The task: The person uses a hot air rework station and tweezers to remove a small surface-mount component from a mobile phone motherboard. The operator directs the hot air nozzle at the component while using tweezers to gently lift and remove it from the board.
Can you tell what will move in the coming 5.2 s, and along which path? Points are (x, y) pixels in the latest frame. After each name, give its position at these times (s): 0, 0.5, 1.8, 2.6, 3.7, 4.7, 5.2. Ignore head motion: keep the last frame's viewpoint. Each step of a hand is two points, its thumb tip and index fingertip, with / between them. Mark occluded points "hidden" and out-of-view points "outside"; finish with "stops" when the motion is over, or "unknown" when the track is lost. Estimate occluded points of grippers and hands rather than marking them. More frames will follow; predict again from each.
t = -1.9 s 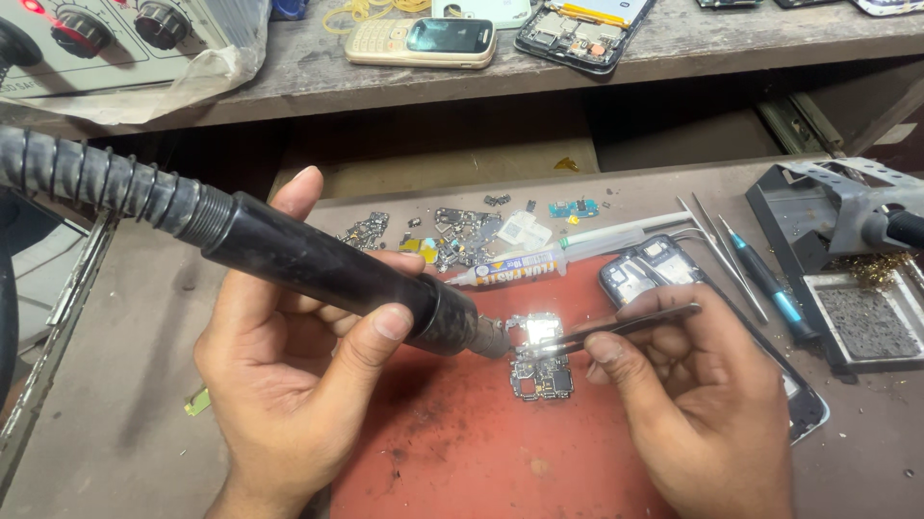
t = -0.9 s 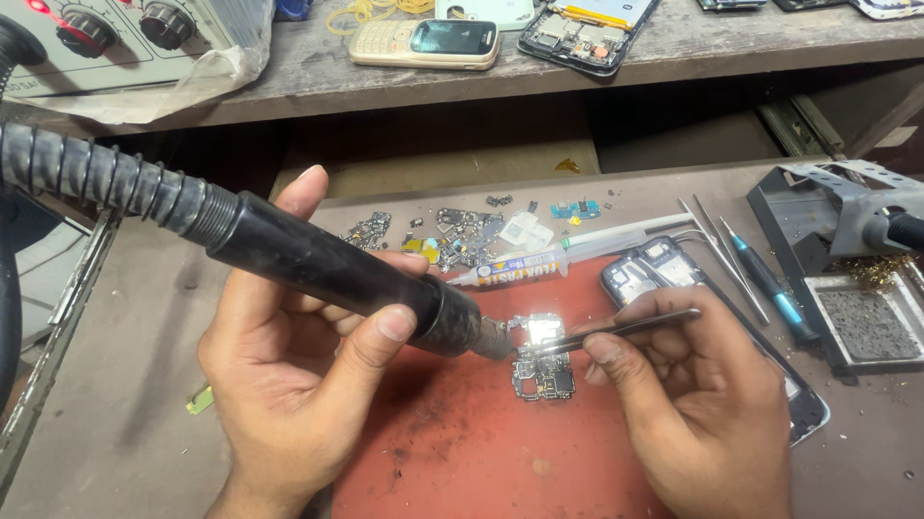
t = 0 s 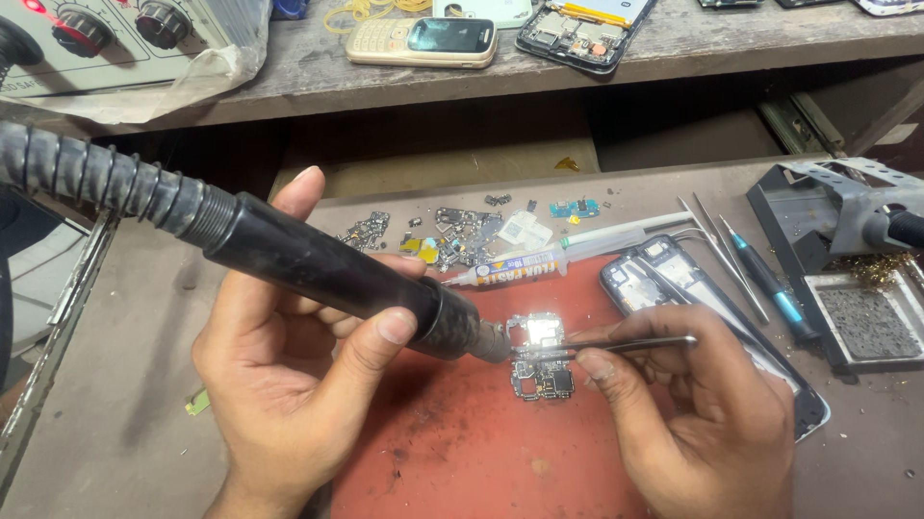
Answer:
metal tweezers: (609, 346) (606, 347) (687, 348) (685, 343) (726, 343) (704, 358) (688, 355)
small silvery surface-mount component: (525, 353) (526, 354) (602, 337) stops
left hand: (401, 310)/(309, 184) (398, 306)/(305, 180) (401, 307)/(309, 179) (400, 307)/(310, 180) (404, 307)/(309, 176) (394, 310)/(298, 184) (414, 299)/(319, 167)
right hand: (596, 354)/(617, 326) (593, 355)/(614, 327) (671, 354)/(699, 325) (674, 356)/(699, 329) (699, 339)/(720, 319) (669, 360)/(685, 338) (662, 366)/(674, 334)

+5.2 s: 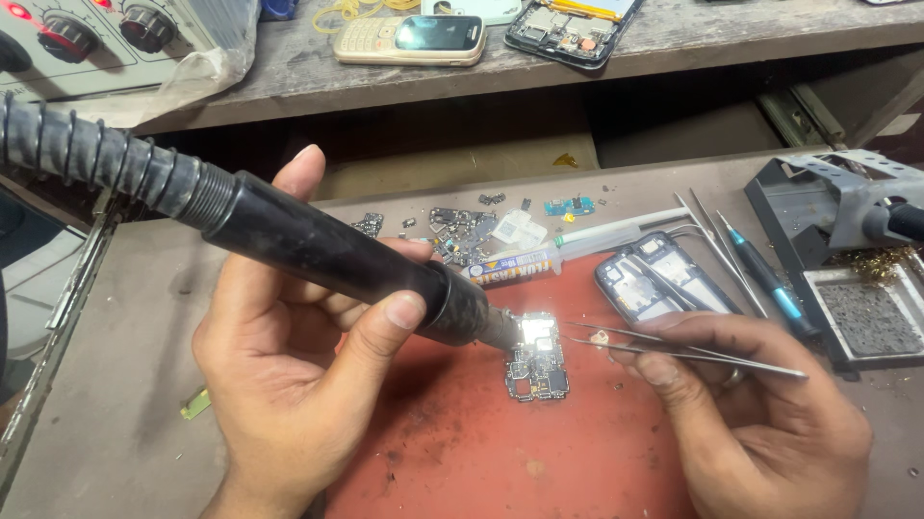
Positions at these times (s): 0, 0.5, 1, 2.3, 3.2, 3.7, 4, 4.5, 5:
metal tweezers: (684, 350) (627, 346) (622, 345) (622, 344) (622, 347) (622, 345) (622, 345) (626, 343) (672, 306)
right hand: (658, 361)/(670, 329) (610, 358)/(622, 329) (611, 357)/(617, 329) (610, 358)/(616, 330) (609, 359)/(616, 330) (609, 356)/(616, 331) (608, 357)/(614, 330) (610, 354)/(619, 326) (654, 313)/(664, 291)

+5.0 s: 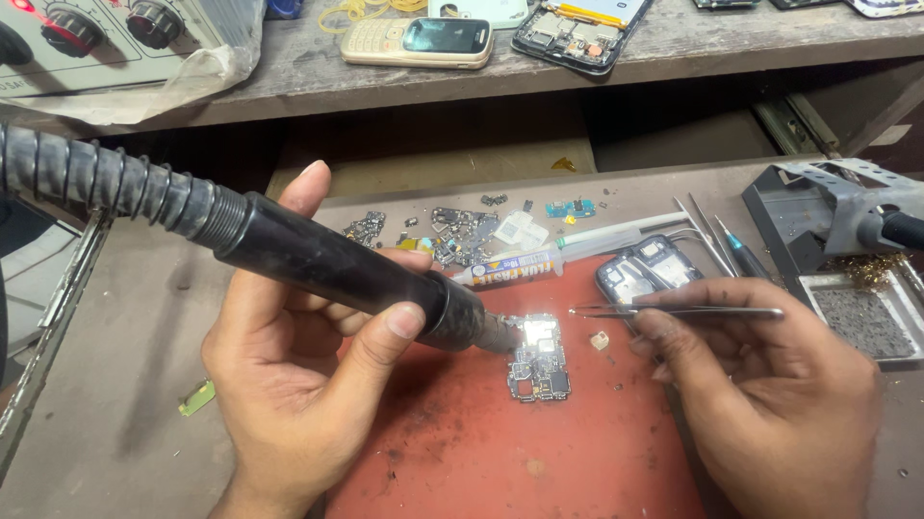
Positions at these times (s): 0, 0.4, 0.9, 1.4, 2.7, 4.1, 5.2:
metal tweezers: (676, 311) (670, 311) (680, 316) (618, 326) stops
right hand: (658, 319)/(668, 297) (652, 321)/(657, 298) (662, 326)/(672, 300) (606, 341)/(616, 307) stops

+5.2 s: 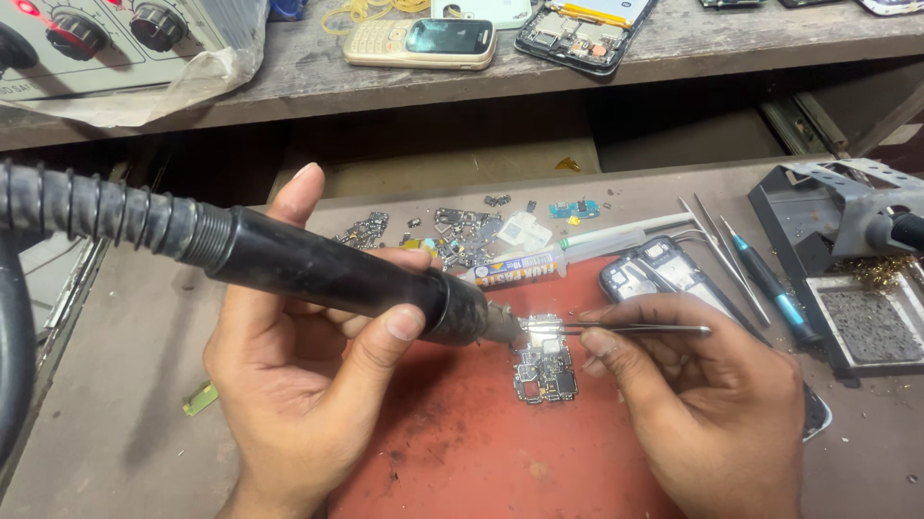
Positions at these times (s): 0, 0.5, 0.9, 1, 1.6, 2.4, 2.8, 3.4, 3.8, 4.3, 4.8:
black hot air gun: (329, 275) (336, 277) (333, 277) (339, 279) (332, 274) (347, 280) (335, 276) (330, 273) (331, 272) (336, 275) (337, 279)
metal tweezers: (618, 327) (617, 327) (615, 327) (616, 327) (617, 328) (655, 318) (637, 327) (626, 330) (627, 329) (626, 328) (637, 340)
left hand: (408, 309)/(309, 184) (417, 310)/(321, 185) (414, 307)/(319, 183) (415, 308)/(320, 182) (411, 306)/(317, 180) (429, 310)/(325, 178) (420, 311)/(318, 185) (411, 311)/(307, 186) (412, 304)/(309, 178) stops
right hand: (604, 338)/(610, 307) (604, 338)/(610, 311) (603, 338)/(609, 312) (604, 338)/(610, 311) (606, 339)/(611, 309) (627, 328)/(647, 298) (618, 334)/(638, 302) (615, 339)/(626, 313) (617, 337)/(630, 311) (613, 337)/(626, 308) (616, 347)/(633, 316)

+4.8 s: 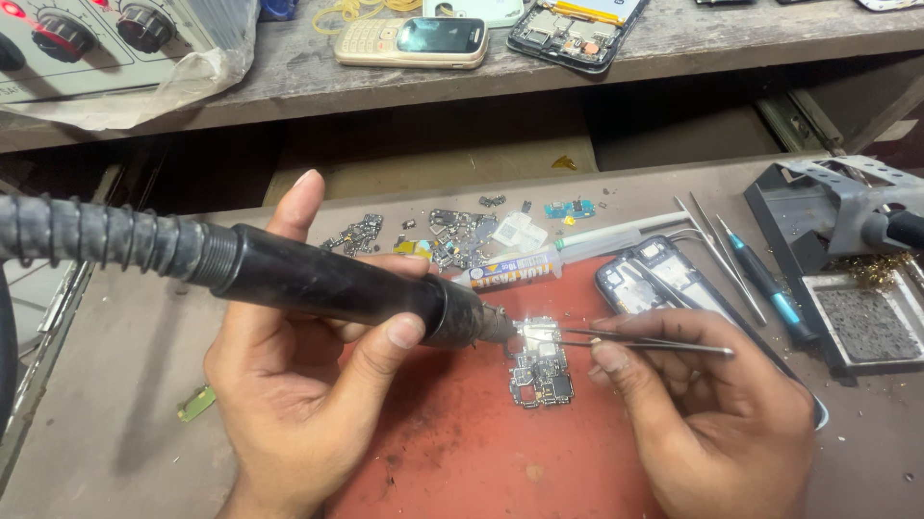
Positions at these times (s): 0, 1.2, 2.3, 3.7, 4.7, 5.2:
metal tweezers: (632, 342) (626, 348) (622, 342) (619, 349) stops
right hand: (612, 349)/(628, 318) (610, 355)/(623, 324) (607, 353)/(616, 324) (604, 358)/(614, 329) stops

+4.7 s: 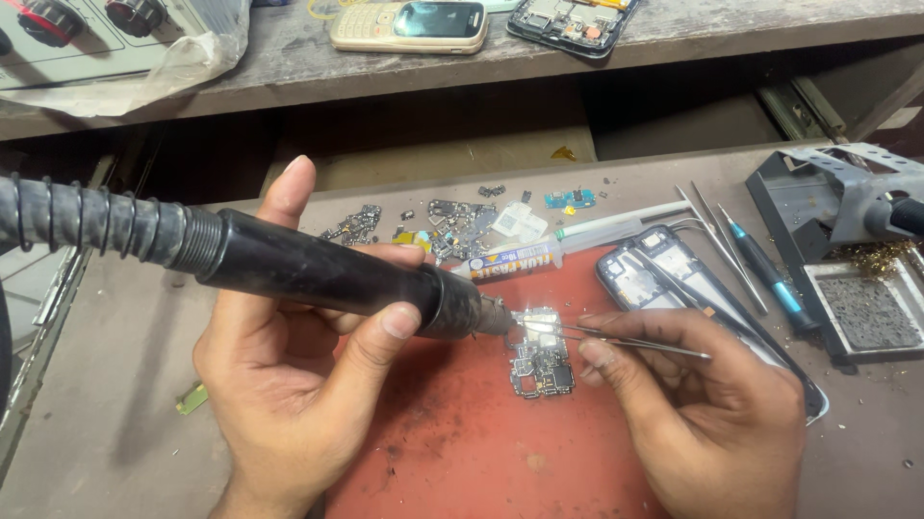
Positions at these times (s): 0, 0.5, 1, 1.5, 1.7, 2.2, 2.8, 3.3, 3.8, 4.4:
black hot air gun: (319, 274) (321, 275) (320, 277) (321, 277) (323, 278) (324, 276) (336, 283) (343, 285) stops
metal tweezers: (614, 339) (615, 339) (616, 341) (647, 325) (648, 324) (659, 327) (653, 326) (668, 321) (658, 316) (659, 317)
left hand: (405, 303)/(299, 173) (406, 304)/(300, 182) (406, 307)/(300, 179) (407, 307)/(295, 178) (408, 309)/(300, 179) (410, 308)/(304, 185) (419, 315)/(313, 181) (426, 319)/(320, 188) (424, 313)/(308, 178) (424, 315)/(308, 180)
right hand: (602, 346)/(609, 317) (602, 347)/(610, 321) (603, 345)/(610, 319) (631, 322)/(646, 297) (634, 320)/(651, 294) (637, 328)/(657, 301) (626, 326)/(649, 302) (655, 331)/(706, 282) stops

